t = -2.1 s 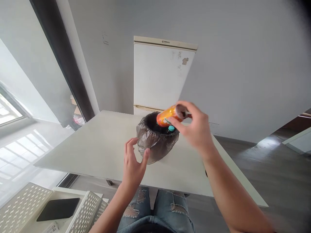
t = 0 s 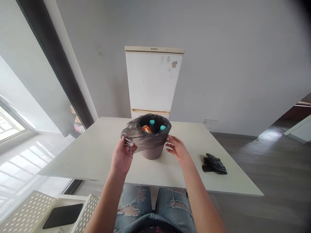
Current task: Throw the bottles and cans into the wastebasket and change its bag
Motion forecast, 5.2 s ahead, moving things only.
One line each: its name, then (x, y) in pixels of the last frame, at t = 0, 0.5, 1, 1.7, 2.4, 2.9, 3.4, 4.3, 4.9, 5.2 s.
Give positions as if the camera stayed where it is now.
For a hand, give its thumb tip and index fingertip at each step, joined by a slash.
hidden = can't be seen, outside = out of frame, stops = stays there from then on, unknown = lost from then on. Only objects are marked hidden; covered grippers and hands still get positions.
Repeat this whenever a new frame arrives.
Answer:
filled black trash bag: (148, 132) (148, 134) (152, 130) (151, 130) (152, 125) (153, 126) (153, 130) (155, 122) (160, 123) (163, 122)
left hand: (125, 137)/(126, 139) (128, 145)/(133, 140) (120, 140)/(121, 138) (130, 125)/(131, 123) (130, 114)/(133, 117) (116, 125)/(118, 124) (119, 138)/(123, 139) (123, 118)/(126, 119) (148, 113)/(149, 113) (158, 124)/(162, 123)
right hand: (168, 136)/(168, 138) (166, 138)/(168, 139) (179, 132)/(180, 133) (170, 125)/(169, 119) (175, 111)/(175, 112) (183, 118)/(182, 117) (173, 135)/(173, 126) (187, 115)/(182, 117) (171, 108)/(171, 107) (160, 106)/(160, 108)

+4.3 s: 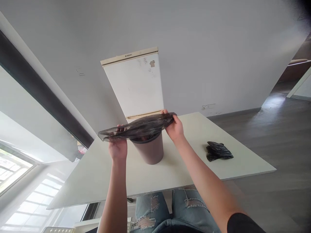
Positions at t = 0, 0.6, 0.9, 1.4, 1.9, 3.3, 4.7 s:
filled black trash bag: (141, 129) (146, 129) (149, 127) (147, 132) (143, 130) (145, 133) (145, 132)
left hand: (112, 133)/(115, 133) (134, 122)/(135, 121) (147, 129)/(150, 127) (148, 133)/(148, 134) (137, 122)/(141, 122) (142, 127)/(138, 133) (132, 126)/(132, 124)
right hand: (173, 112)/(170, 115) (154, 110)/(154, 110) (141, 112)/(143, 113) (132, 122)/(130, 119) (137, 118)/(142, 123) (145, 128)/(147, 132) (157, 126)/(161, 132)

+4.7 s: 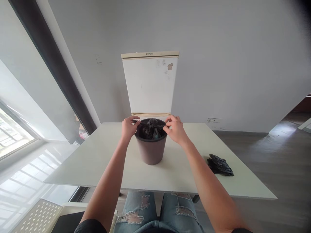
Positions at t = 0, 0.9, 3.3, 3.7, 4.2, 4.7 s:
filled black trash bag: (151, 130) (151, 113) (195, 136) stops
empty black trash bag: (220, 166) (220, 166) (220, 166) (218, 164) (201, 161) (172, 169)
left hand: (140, 122)/(140, 120) (136, 119)/(137, 115) (131, 154)/(131, 151) (131, 154)/(131, 151) (127, 154)/(130, 153) (154, 163)/(157, 165)
right hand: (165, 127)/(169, 133) (162, 75)/(157, 88) (221, 145)/(223, 146) (221, 169)/(224, 164) (208, 158)/(209, 157) (184, 159)/(181, 154)

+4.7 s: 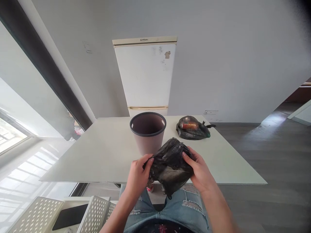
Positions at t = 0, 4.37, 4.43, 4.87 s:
empty black trash bag: (171, 166) (125, 118) (129, 119) (144, 123)
right hand: (182, 153)/(179, 147) (149, 111)/(147, 113) (151, 109)/(150, 108) (152, 105)/(154, 108)

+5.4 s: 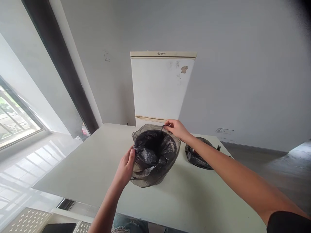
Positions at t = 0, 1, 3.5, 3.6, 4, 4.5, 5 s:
left hand: (135, 149)/(138, 146) (137, 146)/(135, 153) (145, 177)/(135, 155) (146, 177)/(135, 156) (146, 178)/(132, 156) (144, 178)/(131, 156) (143, 176)/(133, 156)
right hand: (163, 127)/(165, 128) (166, 138)/(169, 141) (151, 149)/(154, 151) unknown

